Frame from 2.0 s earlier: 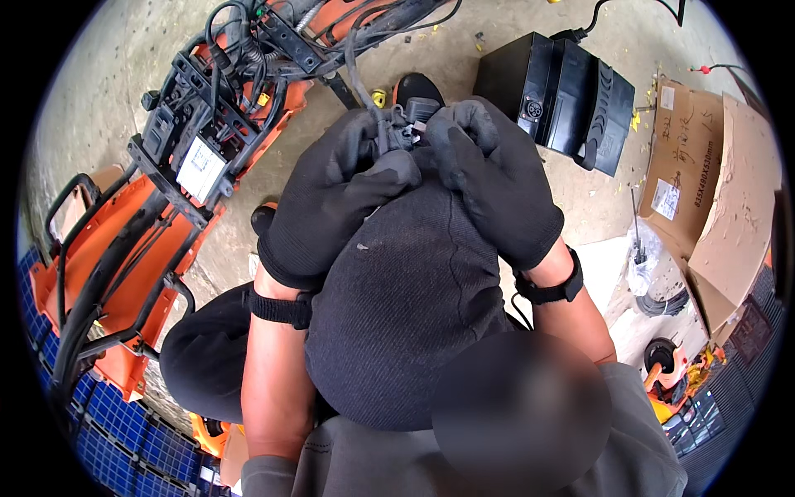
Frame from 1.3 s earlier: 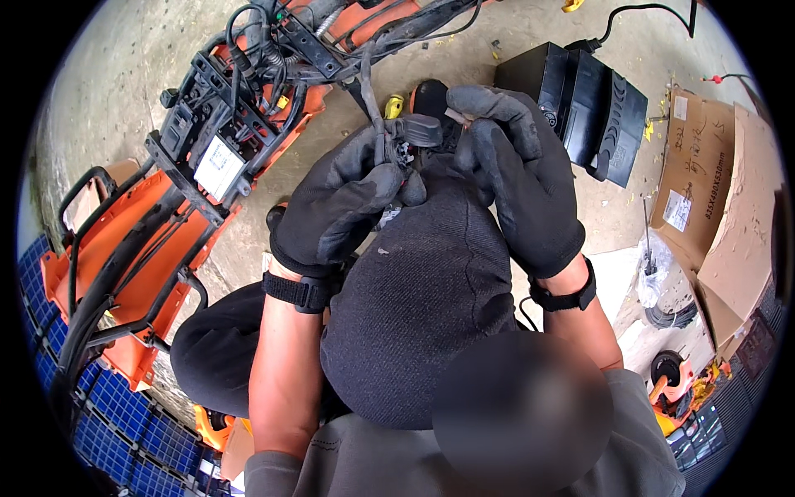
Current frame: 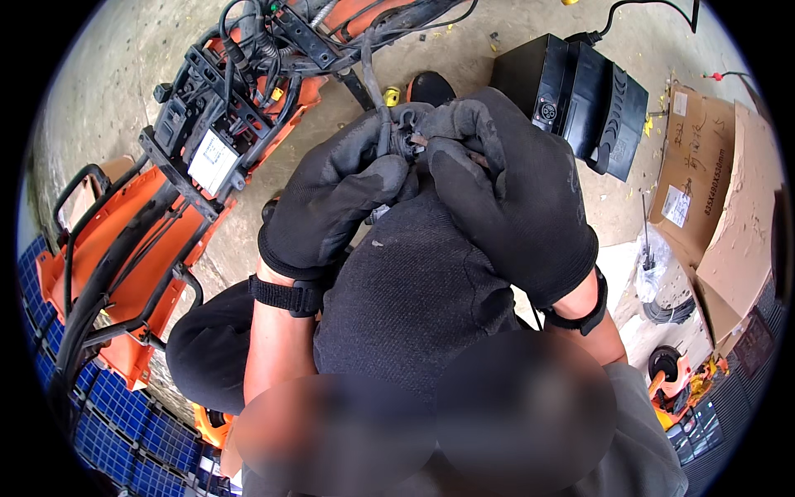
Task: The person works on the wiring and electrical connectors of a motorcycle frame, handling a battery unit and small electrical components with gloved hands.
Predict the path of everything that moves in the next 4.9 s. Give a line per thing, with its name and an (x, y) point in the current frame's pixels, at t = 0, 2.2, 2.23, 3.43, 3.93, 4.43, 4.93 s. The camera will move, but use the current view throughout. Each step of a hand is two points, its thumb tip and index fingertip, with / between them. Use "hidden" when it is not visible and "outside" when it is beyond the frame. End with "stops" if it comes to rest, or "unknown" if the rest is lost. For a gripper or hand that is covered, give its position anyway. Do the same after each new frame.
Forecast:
black cable with connectors and blue plug: (385, 122) (278, 63) (290, 57) outside hidden (666, 5) hidden
left hand: (404, 163)/(414, 114) (264, 122)/(285, 63) (265, 116)/(286, 65) (307, 144)/(302, 123) (430, 36)/outside outside outside
right hand: (444, 153)/(447, 125) (312, 86)/(294, 10) (327, 80)/(322, 13) (651, 3)/(655, 7) unknown

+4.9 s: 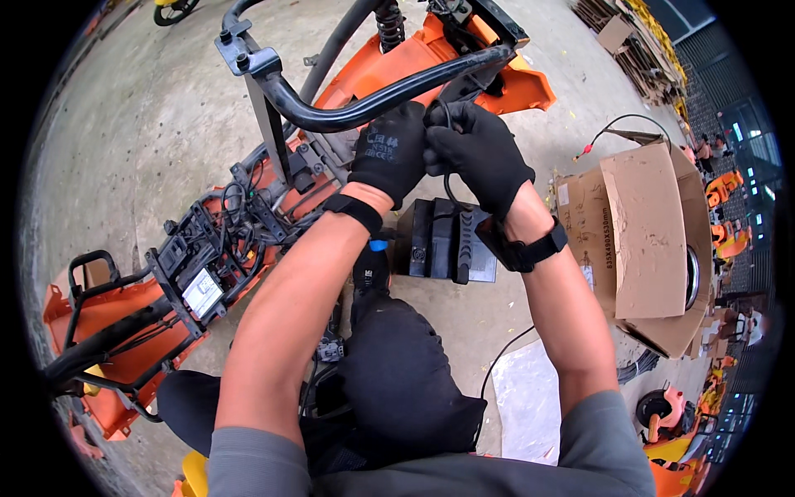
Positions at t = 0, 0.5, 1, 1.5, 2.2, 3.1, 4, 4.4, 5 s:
black cable with connectors and blue plug: (447, 118) (455, 154) (413, 156) (424, 182) (413, 217) (460, 171) (478, 175) (475, 168) (465, 157)
left hand: (420, 138)/(416, 122) (417, 149)/(408, 123) (361, 207)/(353, 188) (376, 206)/(370, 198) (374, 215)/(378, 220) (353, 252)/(343, 243) (369, 215)/(357, 182) (369, 213)/(363, 191) (379, 222)/(369, 210)
right hand: (431, 126)/(433, 131) (464, 175)/(453, 184) (424, 157)/(411, 167) (445, 195)/(433, 210) (431, 234)/(430, 244) (540, 205)/(523, 208) (577, 230)/(560, 226) (573, 232)/(552, 228) (554, 232)/(531, 229)

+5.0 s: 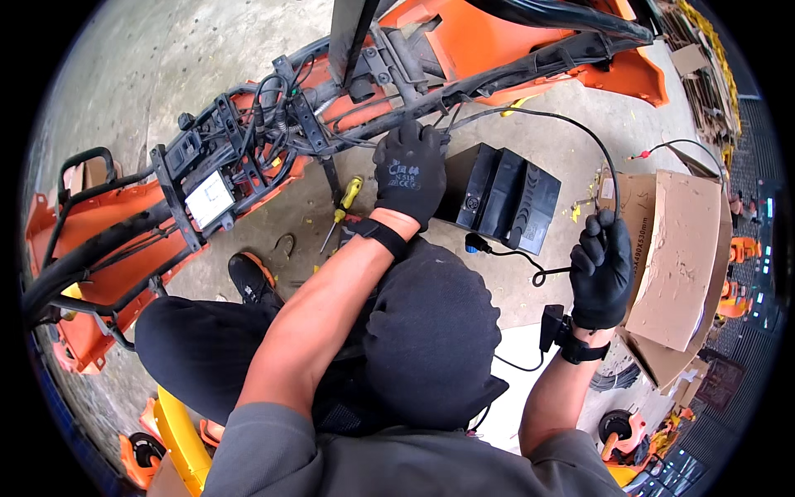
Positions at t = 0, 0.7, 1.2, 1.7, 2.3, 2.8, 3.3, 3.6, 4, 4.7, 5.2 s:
black cable with connectors and blue plug: (559, 117) (547, 124) (544, 113) (537, 121) (540, 120) (538, 127) (541, 128) (543, 116) (534, 126) (535, 146) (522, 158)
left hand: (437, 156)/(431, 140) (395, 145)/(409, 132) (384, 141)/(389, 137) (417, 141)/(410, 134) (399, 129)/(402, 122) (395, 133)/(405, 119) (401, 130)/(400, 126) (413, 138)/(405, 131) (421, 141)/(407, 136) (408, 192)/(406, 177) (404, 208)/(402, 205)
right hand: (624, 228)/(604, 216) (607, 225)/(589, 215) (609, 221)/(591, 211) (594, 217)/(574, 208) (589, 220)/(569, 211) (588, 220)/(568, 213) (584, 228)/(562, 220) (579, 232)/(555, 227) (562, 234)/(538, 233) (564, 260)/(542, 267) (580, 255)/(561, 259)

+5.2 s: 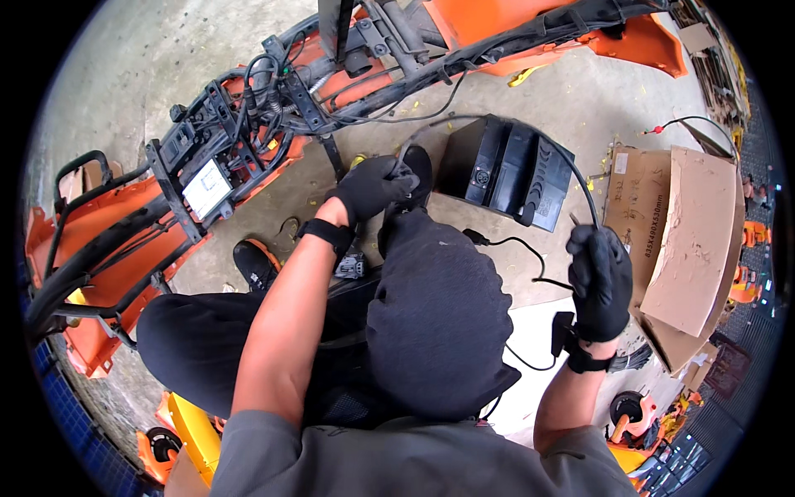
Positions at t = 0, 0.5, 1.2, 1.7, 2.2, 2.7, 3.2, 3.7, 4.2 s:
black cable with connectors and blue plug: (534, 129) (498, 59) (151, 98) (335, 147) (331, 159) (235, 192) (203, 196) (220, 208) (222, 236)
small thin metal pick tool: (575, 220) (535, 174) hidden hidden (490, 144) (417, 159) (266, 207) (224, 147) hidden
left hand: (410, 184)/(408, 182) (346, 173)/(361, 145) (208, 180)/(239, 170) (266, 236)/(262, 223) (281, 221)/(298, 185) (198, 213)/(247, 169) (183, 233)/(234, 199) (235, 279)/(226, 206) (232, 291)/(205, 214)
right hand: (599, 234)/(579, 237) (565, 187)/(540, 184) (451, 55)/(395, 68) (516, 124)/(503, 113) (504, 150)/(491, 137) (267, 198)/(173, 157) (245, 234)/(231, 197) (230, 206)/(246, 186) (195, 218)/(243, 225)

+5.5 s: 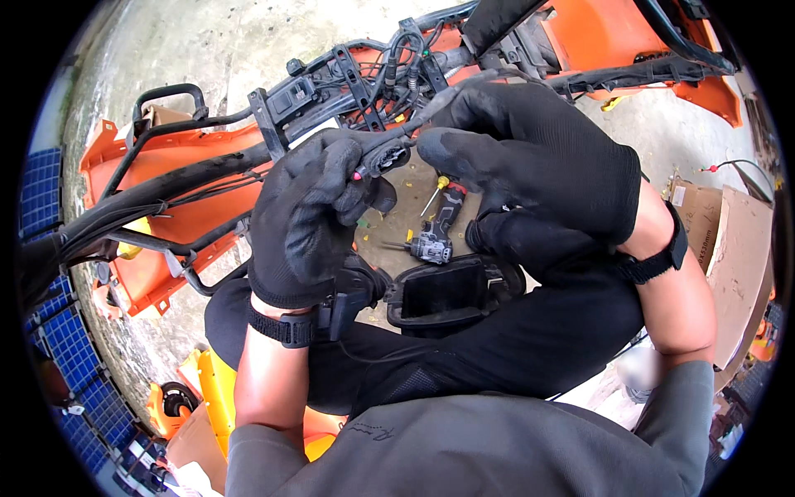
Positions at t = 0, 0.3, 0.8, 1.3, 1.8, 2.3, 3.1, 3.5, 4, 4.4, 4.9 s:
black cable with connectors and blue plug: (410, 128) (427, 119) (417, 145) (429, 143) (424, 143) (421, 163) (431, 155) (407, 159) (424, 166) (431, 173) (426, 181)
small thin metal pick tool: hidden (499, 54) (496, 94) (491, 134) (489, 137) (494, 148) (460, 158) (439, 165) (449, 180) (448, 186) (436, 192)
left hand: (356, 174)/(364, 154) (336, 138)/(389, 150) (344, 142)/(388, 162) (344, 142)/(416, 151) (379, 164)/(396, 153) (367, 169)/(390, 158) (367, 156)/(402, 165) (360, 156)/(395, 169) (405, 177)/(420, 163) (416, 194)/(422, 169) (401, 177)/(420, 179)
right hand: (435, 159)/(442, 152) (492, 191)/(481, 117) (466, 173)/(438, 118) (470, 170)/(448, 125) (475, 167)/(442, 133) (482, 188)/(445, 153) (521, 81)/(476, 55) (498, 187)/(465, 143) (505, 179)/(484, 146) (490, 184)/(470, 153) (462, 196)/(460, 167)

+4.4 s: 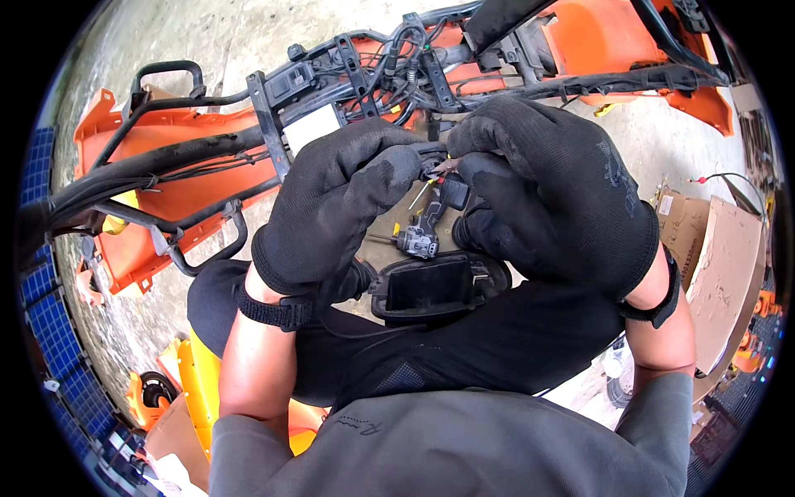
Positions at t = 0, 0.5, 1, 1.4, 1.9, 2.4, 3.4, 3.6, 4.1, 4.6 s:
black cable with connectors and blue plug: (431, 152) (425, 161) (447, 183) (448, 182) (465, 181) (429, 132) (401, 133) (407, 129) (403, 135) (404, 145)
small thin metal pick tool: (447, 165) (435, 171) (440, 169) (443, 167) (466, 134) (457, 126) (431, 104) (420, 164) (425, 134) (423, 133)
left hand: (417, 168)/(420, 151) (401, 155)/(417, 161) (408, 164)/(416, 167) (398, 211)/(413, 146) (402, 181)/(419, 164) (389, 121)/(417, 123) (366, 152)/(376, 117) (365, 123)/(388, 137) (365, 144)/(390, 136) (374, 159)/(392, 137)
right hand: (489, 166)/(471, 134) (460, 176)/(460, 147) (466, 164)/(472, 165) (468, 161)/(459, 157) (495, 136)/(477, 127) (404, 138)/(393, 121) (484, 137)/(449, 87) (462, 165)/(441, 139) (479, 154)/(462, 127) (462, 142)/(451, 110)

